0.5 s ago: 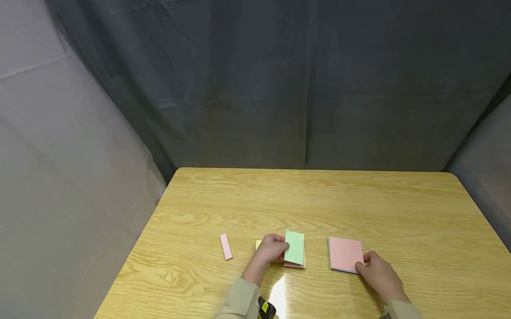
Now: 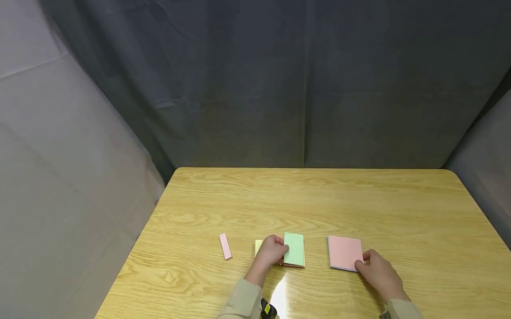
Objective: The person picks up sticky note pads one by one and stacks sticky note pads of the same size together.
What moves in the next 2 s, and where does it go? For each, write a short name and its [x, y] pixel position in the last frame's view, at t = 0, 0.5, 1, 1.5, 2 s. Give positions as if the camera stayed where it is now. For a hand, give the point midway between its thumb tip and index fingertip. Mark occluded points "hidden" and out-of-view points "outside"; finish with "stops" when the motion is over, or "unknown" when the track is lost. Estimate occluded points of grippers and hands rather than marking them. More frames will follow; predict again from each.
left hand: [293, 244] [292, 245] [291, 245] [284, 238] [273, 231]

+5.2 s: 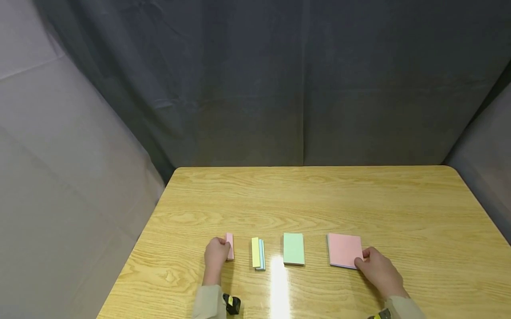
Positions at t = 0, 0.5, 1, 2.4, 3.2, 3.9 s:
narrow pink sticky note pad: [230, 246] [231, 242] [239, 239] [255, 248] [256, 250] [259, 252]
left hand: [235, 242] [237, 237] [244, 234] [261, 244] [260, 245] [265, 247]

